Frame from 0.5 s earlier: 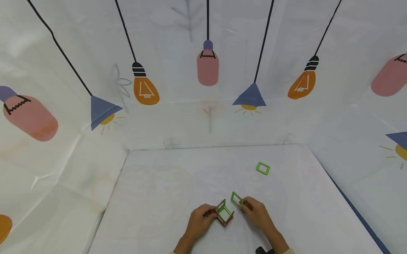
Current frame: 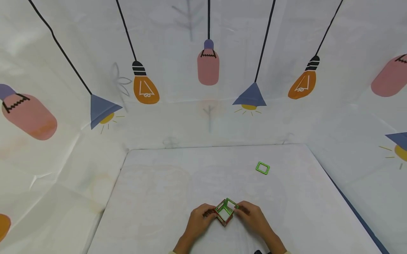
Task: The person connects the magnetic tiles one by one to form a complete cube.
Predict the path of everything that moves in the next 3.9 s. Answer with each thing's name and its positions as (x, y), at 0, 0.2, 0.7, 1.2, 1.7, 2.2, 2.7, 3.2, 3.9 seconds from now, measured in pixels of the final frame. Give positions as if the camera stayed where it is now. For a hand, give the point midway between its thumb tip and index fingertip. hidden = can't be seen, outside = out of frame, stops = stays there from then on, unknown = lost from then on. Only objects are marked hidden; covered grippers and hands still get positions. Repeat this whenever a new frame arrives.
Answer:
right hand: (236, 213) (236, 214) (234, 217) (234, 217) (234, 216) (233, 211) (230, 210) (230, 211) (258, 184)

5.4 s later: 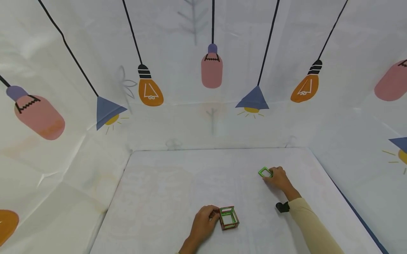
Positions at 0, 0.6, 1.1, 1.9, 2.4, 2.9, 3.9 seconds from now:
green square magnetic tile: (266, 174) (257, 175) (246, 182) (233, 204) (231, 212) stops
right hand: (269, 176) (260, 178) (248, 186) (234, 208) (233, 217) stops

